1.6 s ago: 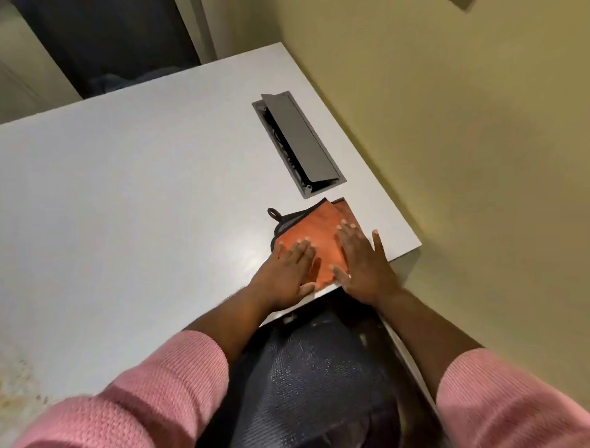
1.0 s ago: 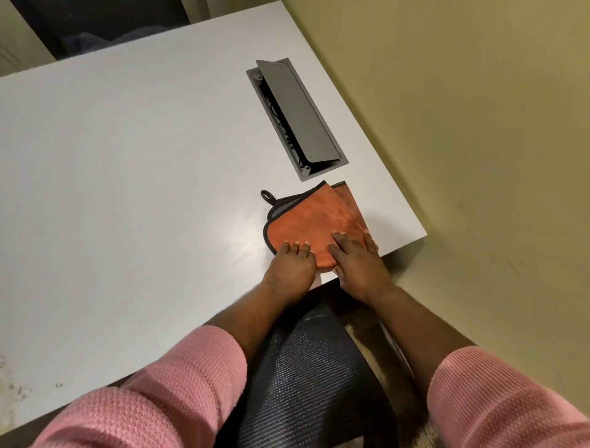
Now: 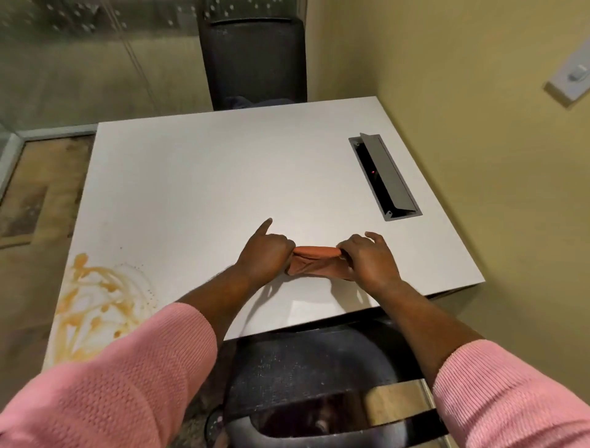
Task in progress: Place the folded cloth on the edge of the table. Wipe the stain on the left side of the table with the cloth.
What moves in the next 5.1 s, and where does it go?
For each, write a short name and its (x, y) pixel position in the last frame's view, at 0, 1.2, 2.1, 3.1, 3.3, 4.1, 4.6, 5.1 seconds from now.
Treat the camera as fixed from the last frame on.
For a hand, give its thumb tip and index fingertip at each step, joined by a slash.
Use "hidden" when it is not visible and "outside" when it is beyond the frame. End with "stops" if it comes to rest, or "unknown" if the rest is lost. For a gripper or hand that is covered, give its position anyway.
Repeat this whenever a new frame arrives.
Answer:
orange cloth with black trim: (319, 261) (130, 322) (138, 325) (121, 324) (119, 310) (119, 299) (134, 328) (119, 312)
left hand: (279, 252)/(278, 261) (87, 375)/(92, 365) (171, 327)/(161, 302) (149, 330)/(148, 305) (148, 317)/(145, 295) (149, 305)/(146, 285) (163, 337)/(164, 313) (149, 318)/(147, 296)
right hand: (350, 262)/(343, 254) (145, 359)/(148, 348) (204, 296)/(196, 277) (185, 291)/(183, 272) stops

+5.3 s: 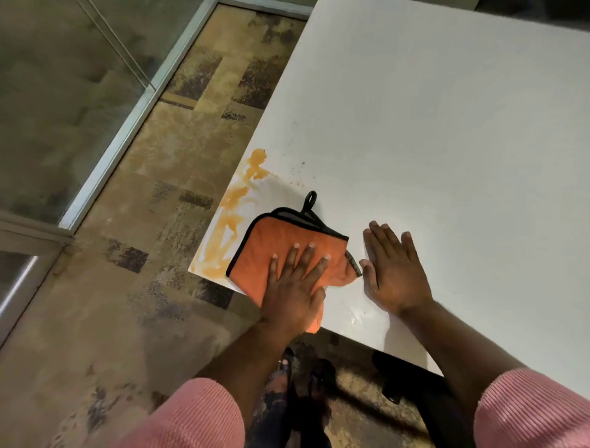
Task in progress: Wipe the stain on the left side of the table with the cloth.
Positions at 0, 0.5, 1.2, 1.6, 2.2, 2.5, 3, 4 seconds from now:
orange cloth with black trim: (289, 261) (294, 188) (286, 163) (285, 188) (284, 171) (282, 134) (262, 178) (236, 200)
left hand: (319, 285)/(324, 254) (323, 205)/(326, 180) (311, 181)/(313, 156) (315, 204)/(316, 173) (314, 187)/(314, 160) (317, 147)/(314, 122) (293, 191)/(289, 163) (262, 212)/(255, 186)
right hand: (368, 259)/(372, 230) (367, 254)/(371, 224) (357, 232)/(361, 204) (354, 229)/(360, 203) (351, 228)/(361, 205) stops

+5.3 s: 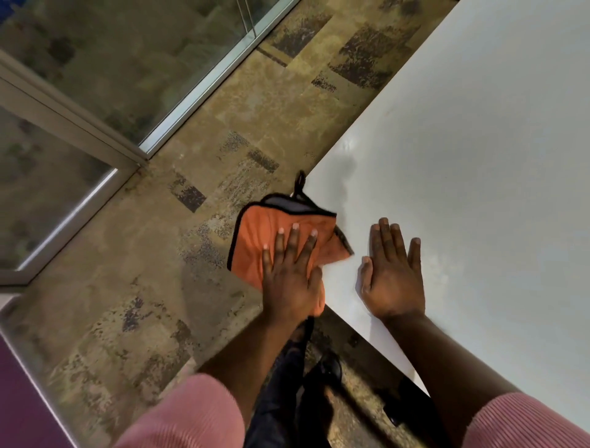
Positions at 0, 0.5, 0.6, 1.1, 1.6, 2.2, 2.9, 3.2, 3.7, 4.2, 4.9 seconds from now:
orange cloth with black trim: (286, 248) (316, 189) (336, 169) (376, 119) (376, 122) (307, 201) (279, 229) (277, 229) (278, 242) (364, 325) (327, 273)
left hand: (314, 266)/(310, 233) (344, 199)/(344, 171) (358, 177)/(359, 150) (398, 137)/(401, 111) (398, 135)/(399, 105) (312, 207)/(313, 184) (289, 229)/(284, 203) (287, 235)/(277, 211) (305, 251)/(289, 226) (399, 348)/(376, 312) (366, 306)/(360, 267)
right hand: (370, 259)/(380, 229) (367, 261)/(379, 229) (365, 262)/(378, 230) (367, 257)/(379, 225) (368, 256)/(379, 225) (367, 259)/(378, 226) (369, 257)/(380, 228) (368, 258)/(379, 227) (383, 267)/(381, 233) (390, 268)/(383, 236) (399, 263)/(394, 233)

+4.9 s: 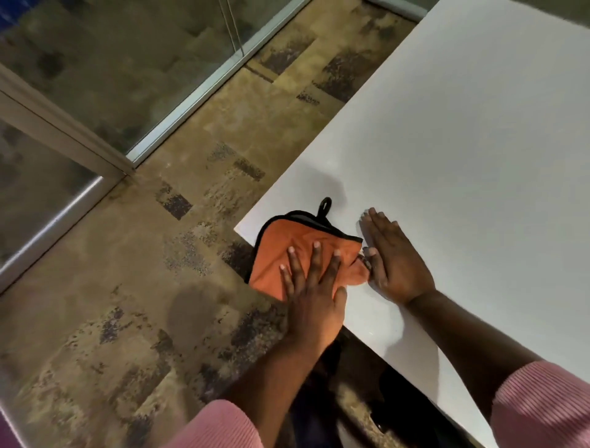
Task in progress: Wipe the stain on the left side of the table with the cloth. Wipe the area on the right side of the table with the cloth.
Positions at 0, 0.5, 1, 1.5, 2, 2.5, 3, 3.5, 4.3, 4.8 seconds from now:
orange cloth with black trim: (304, 259) (353, 231) (361, 234) (405, 243) (378, 293) (509, 398) (312, 258) (307, 251) (302, 255) (307, 250)
left hand: (341, 289)/(336, 252) (390, 271)/(393, 234) (325, 177)/(333, 153) (340, 175)/(352, 154) (338, 175)/(350, 153) (341, 177)/(353, 155) (341, 179)/(352, 157) (289, 221)/(306, 211) (277, 240)/(284, 234) (298, 218)/(310, 216)
right hand: (372, 247)/(367, 219) (415, 232)/(424, 206) (312, 229)/(353, 201) (365, 206)/(412, 203) (337, 259)/(380, 255) (485, 336)/(533, 357) (268, 239)/(303, 220) (295, 276)/(325, 260) (316, 285)/(322, 279) (335, 284)/(341, 275)

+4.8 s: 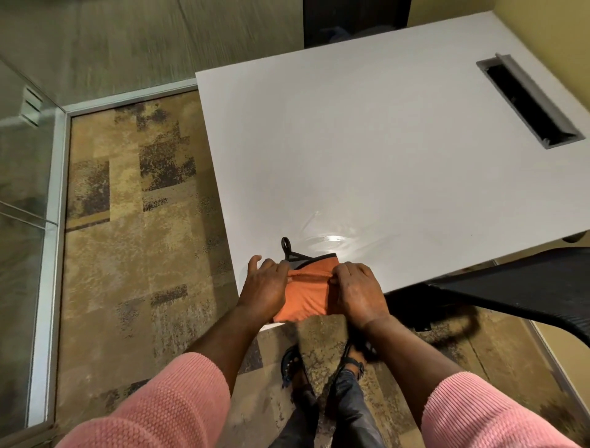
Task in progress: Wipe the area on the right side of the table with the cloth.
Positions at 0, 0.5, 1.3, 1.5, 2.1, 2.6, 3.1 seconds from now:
orange cloth with black trim: (308, 288) (351, 255) (568, 144) outside outside (585, 176) (577, 179)
left hand: (281, 279)/(286, 270) (321, 236)/(325, 239) (550, 113)/(534, 117) outside/(587, 108) outside (568, 165)/(576, 155) (565, 179)/(578, 167)
right hand: (341, 285)/(338, 277) (396, 255)/(392, 240) outside outside outside outside (582, 195)/outside

